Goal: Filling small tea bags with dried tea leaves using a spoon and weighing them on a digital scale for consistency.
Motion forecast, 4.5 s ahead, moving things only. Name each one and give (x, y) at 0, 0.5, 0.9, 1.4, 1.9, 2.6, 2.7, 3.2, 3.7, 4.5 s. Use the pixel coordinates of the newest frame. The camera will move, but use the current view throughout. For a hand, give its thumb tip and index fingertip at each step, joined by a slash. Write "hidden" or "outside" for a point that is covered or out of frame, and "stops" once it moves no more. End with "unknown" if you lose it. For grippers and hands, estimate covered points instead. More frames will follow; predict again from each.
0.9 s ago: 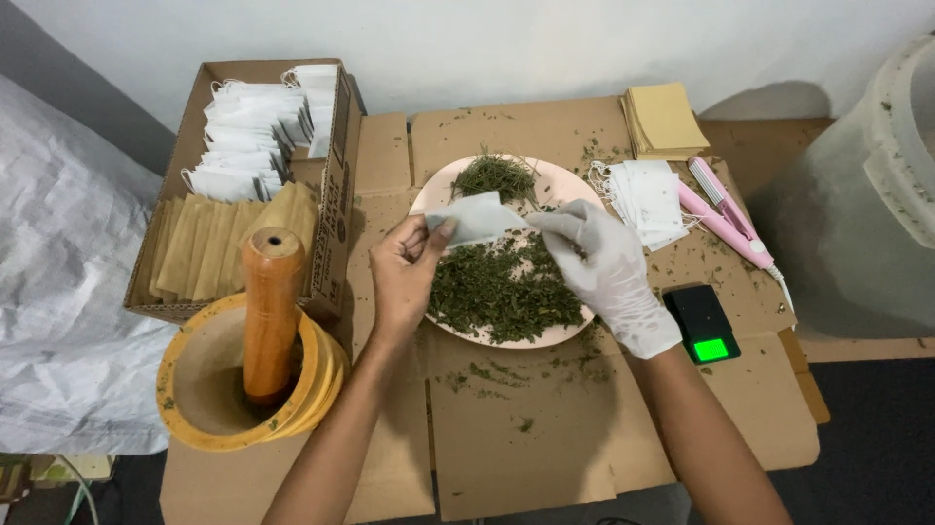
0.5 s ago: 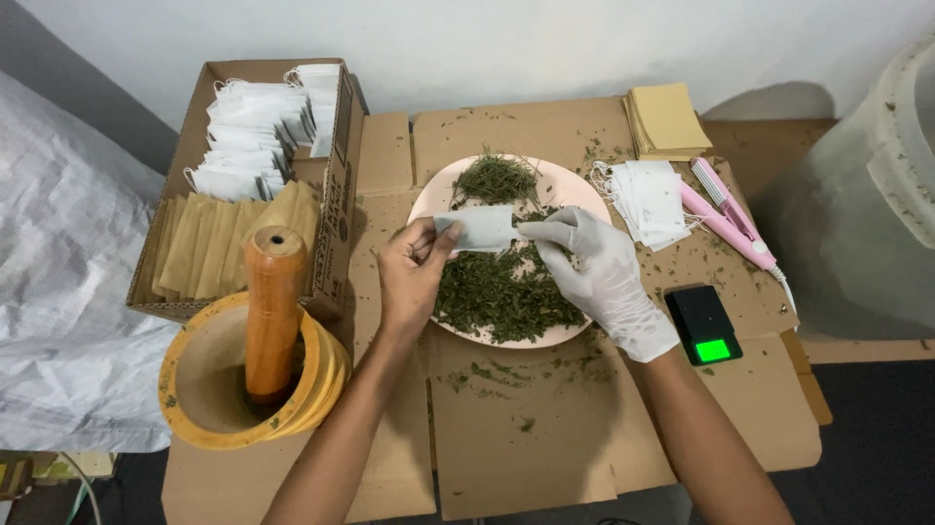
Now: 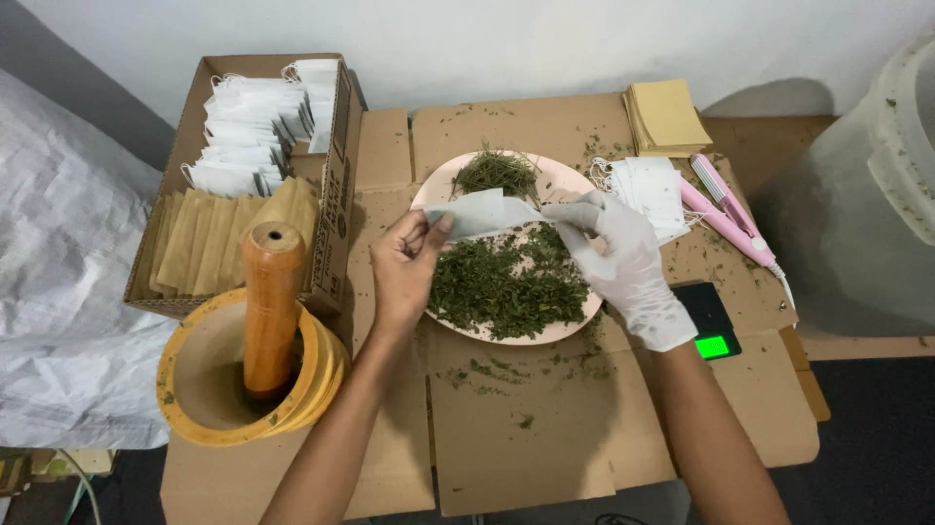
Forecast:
white tea bag: (470, 214) (478, 223) (470, 228) (452, 198) (465, 197) (514, 275) (528, 280) (669, 300) (722, 299) (715, 299)
white plastic spoon: (532, 214) (518, 228) (522, 235) (544, 215) (519, 251) stops
left hand: (448, 219)/(451, 217) (454, 221)/(458, 220) (446, 217)/(451, 219) (413, 214)/(425, 218) (482, 241)/(472, 215) (519, 265)/(521, 268) (535, 270)/(547, 277) (670, 285)/(663, 276) (726, 276)/(719, 284) (706, 261)/(686, 281)
right hand: (553, 220)/(542, 213) (540, 236)/(528, 229) (549, 239)/(530, 232) (573, 223)/(560, 211) (530, 239)/(525, 209) (522, 268)/(518, 244) (542, 274)/(540, 255) (715, 292)/(725, 278) (760, 304)/(775, 295) (784, 310)/(776, 300)

